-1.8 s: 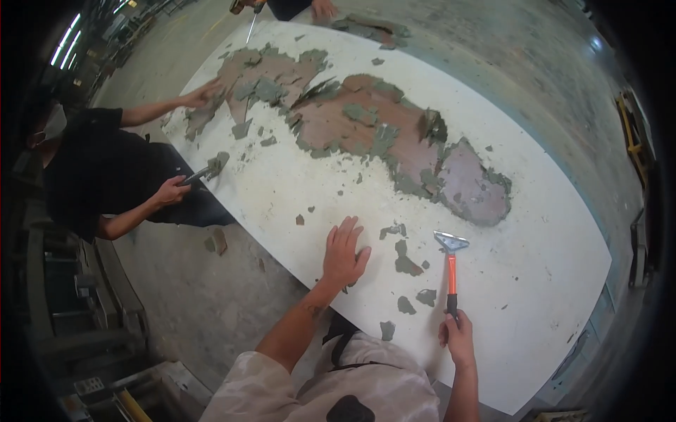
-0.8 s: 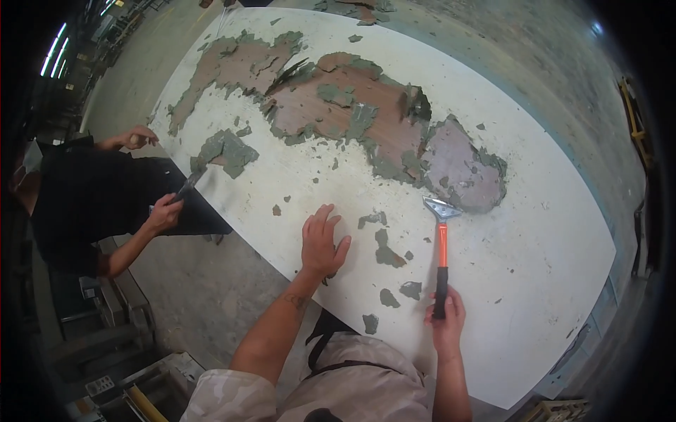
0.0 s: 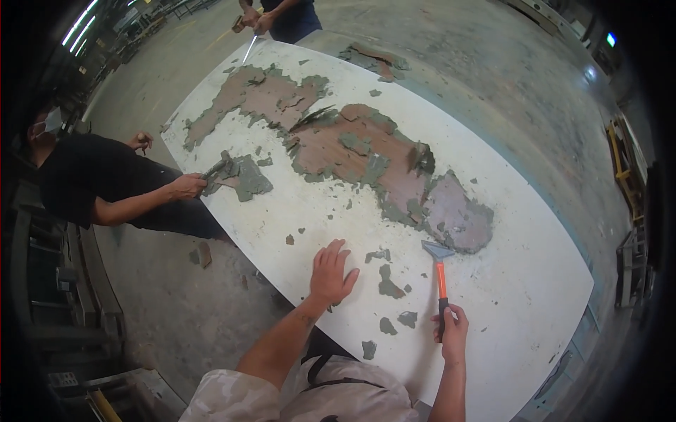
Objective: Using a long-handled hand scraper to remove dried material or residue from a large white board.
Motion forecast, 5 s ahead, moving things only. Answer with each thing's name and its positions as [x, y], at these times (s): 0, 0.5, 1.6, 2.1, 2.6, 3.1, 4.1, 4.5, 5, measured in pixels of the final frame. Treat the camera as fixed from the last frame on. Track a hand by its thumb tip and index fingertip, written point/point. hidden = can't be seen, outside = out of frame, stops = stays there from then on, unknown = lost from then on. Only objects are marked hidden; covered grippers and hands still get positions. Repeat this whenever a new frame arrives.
orange-handled hand scraper: [441, 283] [440, 279] [428, 281] [431, 282] [423, 294] [426, 277] [451, 285] [461, 294] [460, 296]
right hand: [448, 308]/[444, 307] [443, 304]/[430, 317] [423, 303]/[410, 322] [433, 298]/[416, 308] [407, 323]/[419, 319] [418, 290]/[401, 301] [454, 295]/[437, 317] [464, 299]/[452, 322] [463, 319]/[449, 325]

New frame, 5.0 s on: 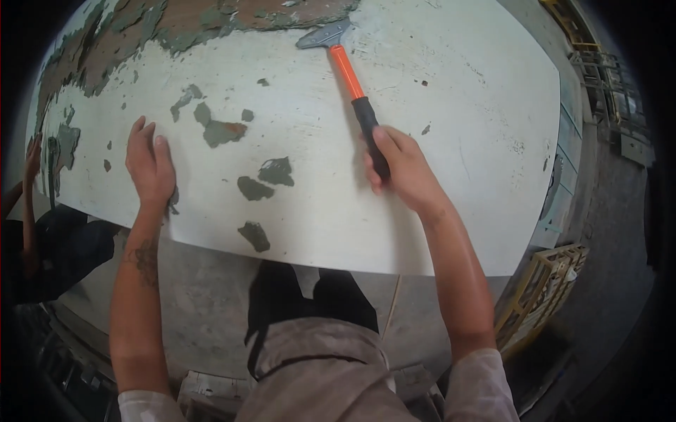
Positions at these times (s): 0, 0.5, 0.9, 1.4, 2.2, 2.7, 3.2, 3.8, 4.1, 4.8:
orange-handled hand scraper: [354, 89] [361, 89] [355, 86] [357, 85] [351, 83] [352, 79] [374, 52] [326, 98] [316, 107] [349, 84]
left hand: [160, 134]/[152, 121] [161, 134]/[153, 121] [162, 141]/[154, 126] [159, 138]/[152, 124] [164, 136]/[155, 124] [165, 135]/[157, 123] [172, 139]/[161, 124] [172, 140]/[161, 125] [170, 143]/[159, 128] [175, 143]/[163, 126]
right hand: [379, 123]/[364, 144] [378, 116]/[375, 139] [368, 115]/[370, 141] [371, 120]/[374, 148] [359, 106]/[362, 142] [357, 94]/[360, 133] [382, 66]/[362, 102] [344, 149]/[356, 140] [328, 152]/[334, 164] [356, 101]/[362, 141]

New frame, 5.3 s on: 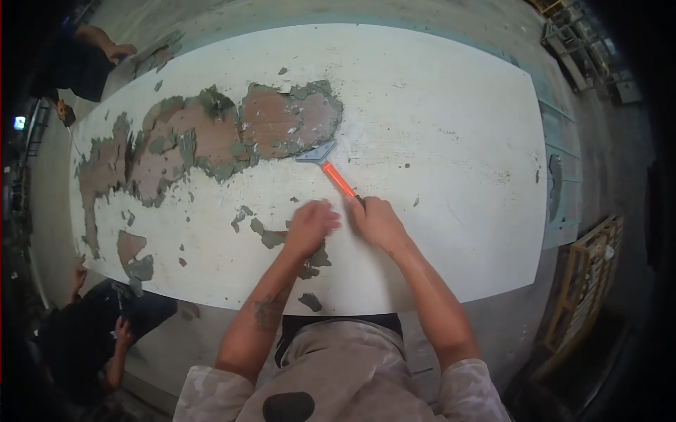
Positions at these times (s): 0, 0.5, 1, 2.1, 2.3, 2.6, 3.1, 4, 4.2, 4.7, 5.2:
orange-handled hand scraper: [340, 184] [340, 180] [338, 182] [340, 191] [342, 197] [344, 193] [342, 191] [379, 189] [375, 215] [369, 196] [369, 195]
left hand: [321, 201]/[332, 209] [338, 183]/[348, 194] [338, 185]/[350, 188] [341, 191]/[357, 198] [343, 195]/[359, 200] [346, 193]/[360, 197] [252, 225]/[249, 217] [232, 249]/[204, 246] [236, 250]/[209, 245] [234, 245]/[208, 238] [229, 246]/[205, 237]
right hand: [351, 198]/[364, 216] [353, 195]/[365, 212] [351, 200]/[360, 211] [365, 222]/[367, 241] [367, 228]/[369, 242] [369, 227]/[370, 239] [366, 209]/[365, 229] [386, 199]/[394, 230] [380, 225]/[384, 259] [377, 202]/[378, 242] [373, 199]/[377, 236]

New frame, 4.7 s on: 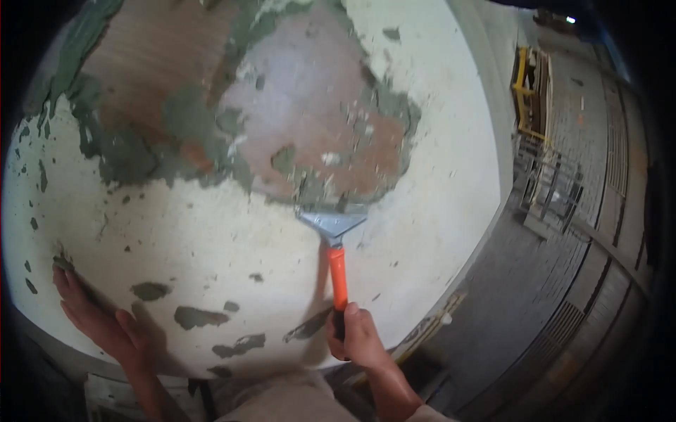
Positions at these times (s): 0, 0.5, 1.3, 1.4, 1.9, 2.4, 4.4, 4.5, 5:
orange-handled hand scraper: [338, 276] [339, 275] [334, 270] [329, 265] [328, 259] [336, 297] [365, 257] [367, 244] [366, 254]
left hand: [117, 305]/[66, 270] [112, 314]/[62, 276] [121, 302]/[62, 274] [122, 301]/[64, 273] [113, 302]/[63, 276] [124, 297]/[70, 268] [107, 320]/[59, 285] [102, 303]/[63, 276] [100, 272]/[60, 251]
right hand: [354, 298]/[335, 339] [349, 291]/[332, 329] [339, 308]/[330, 320] [339, 306]/[330, 319] [338, 302]/[331, 320] [338, 324]/[330, 346] [365, 293]/[369, 299] [378, 281]/[380, 284] [369, 291]/[364, 280]

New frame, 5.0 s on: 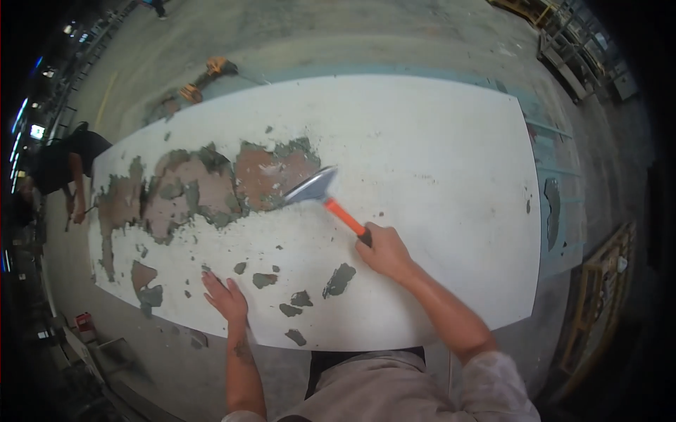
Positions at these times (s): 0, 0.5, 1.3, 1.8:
orange-handled hand scraper: [343, 215] [475, 278] [454, 326] [448, 357]
left hand: [231, 279]/[210, 271] [280, 184]/[263, 165] [366, 242]/[352, 208] [350, 221]/[326, 193]
right hand: [366, 240]/[370, 237] [469, 305]/[473, 310] [436, 349]/[439, 355] [427, 366]/[430, 365]

